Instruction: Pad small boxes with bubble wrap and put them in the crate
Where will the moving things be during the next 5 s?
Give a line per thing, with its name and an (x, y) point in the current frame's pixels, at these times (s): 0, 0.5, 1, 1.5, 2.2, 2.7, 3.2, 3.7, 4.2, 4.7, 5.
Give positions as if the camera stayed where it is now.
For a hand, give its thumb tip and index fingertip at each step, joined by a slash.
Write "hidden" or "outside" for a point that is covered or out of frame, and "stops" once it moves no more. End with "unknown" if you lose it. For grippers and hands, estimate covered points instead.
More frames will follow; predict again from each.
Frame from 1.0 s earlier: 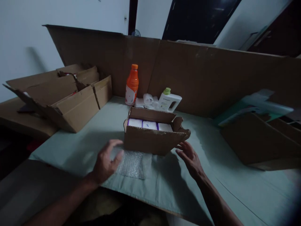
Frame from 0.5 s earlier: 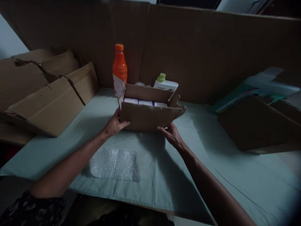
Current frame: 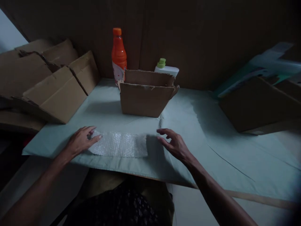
cardboard box with white and purple packs: (145, 95) (145, 95) (145, 95) (145, 95) (147, 95) (153, 106) stops
bubble wrap sheet: (120, 144) (143, 142) (143, 145) (143, 145) (143, 145) (143, 145) (143, 145) (144, 146) (155, 88) (154, 96) (155, 95)
left hand: (100, 135)/(97, 128) (116, 137)/(113, 123) (132, 138)/(136, 129) (132, 139)/(136, 130) (132, 105)/(127, 93) (128, 127)/(127, 111) (118, 137)/(116, 132) (115, 138)/(116, 130) (130, 85)/(134, 88) (134, 91)/(134, 91) (129, 73)/(131, 75)
right hand: (157, 136)/(155, 130) (166, 137)/(165, 126) (163, 144)/(158, 134) (181, 147)/(176, 136) (159, 107)/(162, 103) (167, 133)/(170, 122) (178, 153)/(178, 151) (177, 152)/(178, 133) (187, 93)/(185, 94) (180, 95)/(178, 92) (192, 87)/(182, 89)

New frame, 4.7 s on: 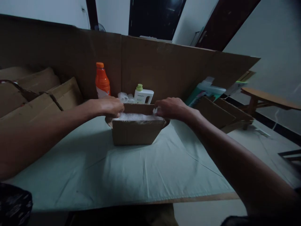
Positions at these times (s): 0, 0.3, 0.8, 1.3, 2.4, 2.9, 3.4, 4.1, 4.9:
cardboard box with white and purple packs: (136, 126) (136, 126) (132, 125) (153, 144) (154, 144) (273, 174) hidden hidden hidden
bubble wrap sheet: (136, 116) (137, 116) (133, 114) (152, 139) (154, 139) hidden hidden hidden hidden
left hand: (119, 113)/(118, 114) (113, 101)/(115, 101) (121, 130)/(115, 118) (134, 153)/(128, 140) (133, 155)/(130, 140) (150, 161)/(153, 147) (149, 161)/(152, 153) (113, 177)/(118, 166) (72, 175)/(36, 153)
right hand: (156, 114)/(155, 112) (163, 110)/(157, 111) (145, 132)/(148, 125) (167, 165)/(171, 165) (171, 172)/(180, 142) (272, 191)/(300, 193) unknown

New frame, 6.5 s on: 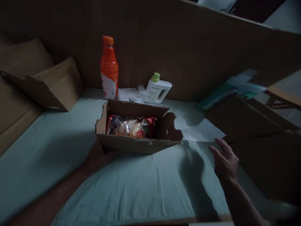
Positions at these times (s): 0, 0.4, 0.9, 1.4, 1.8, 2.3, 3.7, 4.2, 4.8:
cardboard box with a clear snack bag: (136, 131) (133, 132) (145, 115) stops
bubble wrap sheet: hidden (206, 147) (206, 147) (200, 148) (167, 160) (161, 179) (145, 180) (143, 177) (143, 181)
left hand: (117, 151)/(110, 139) (117, 150)/(107, 135) (125, 129)/(119, 117) (112, 165)/(111, 150) (127, 178)/(126, 159) (131, 214)/(150, 194) outside/(142, 210) (134, 209)/(138, 196) (133, 207)/(137, 193)

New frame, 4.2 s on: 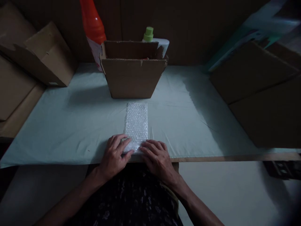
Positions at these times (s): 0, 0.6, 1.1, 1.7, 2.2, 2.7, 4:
cardboard box with a clear snack bag: (133, 72) (133, 72) (133, 72) (133, 72) (133, 72) (136, 71) (132, 104)
bubble wrap sheet: (136, 127) (136, 130) (137, 133) (135, 132) (134, 142) (151, 144) (153, 111)
left hand: (130, 149)/(133, 140) (130, 147)/(132, 139) (130, 142)/(131, 134) (130, 134)/(129, 125) (130, 140)/(129, 130) (126, 78)/(125, 56) (98, 128)/(81, 105)
right hand: (143, 155)/(139, 151) (145, 151)/(140, 146) (144, 152)/(140, 145) (142, 145)/(138, 139) (144, 146)/(144, 133) (157, 143)/(154, 144) (181, 108)/(171, 98)

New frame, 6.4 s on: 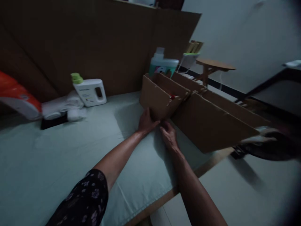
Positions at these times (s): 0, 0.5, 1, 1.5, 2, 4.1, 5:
cardboard box with a clear snack bag: (161, 97) (154, 98) stops
cardboard box with red packets: outside outside outside outside outside (70, 153) (69, 153)
bubble wrap sheet: hidden hidden hidden hidden hidden (98, 96) (107, 123)
left hand: (160, 122)/(149, 108) (151, 195)/(153, 172) outside/(93, 203) outside outside (34, 183)/(40, 172) (34, 190)/(42, 176)
right hand: (160, 126)/(161, 121) (155, 127)/(156, 125) (110, 163)/(110, 150) (43, 223)/(37, 208) (63, 189)/(60, 174) (102, 102)/(108, 93) unknown

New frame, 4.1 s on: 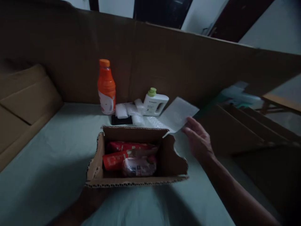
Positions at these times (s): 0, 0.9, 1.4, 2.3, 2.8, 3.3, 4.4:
cardboard box with red packets: (135, 160) (136, 160) (135, 158) (134, 154) (133, 156) (125, 144) (142, 150)
bubble wrap sheet: (173, 117) (183, 148) (183, 148) (183, 148) (183, 148) (183, 148) (201, 199)
small bubble wrap piece: hidden (139, 106) (140, 107) (182, 141) (178, 143) stops
left hand: (113, 179)/(110, 168) (110, 185)/(110, 172) unknown

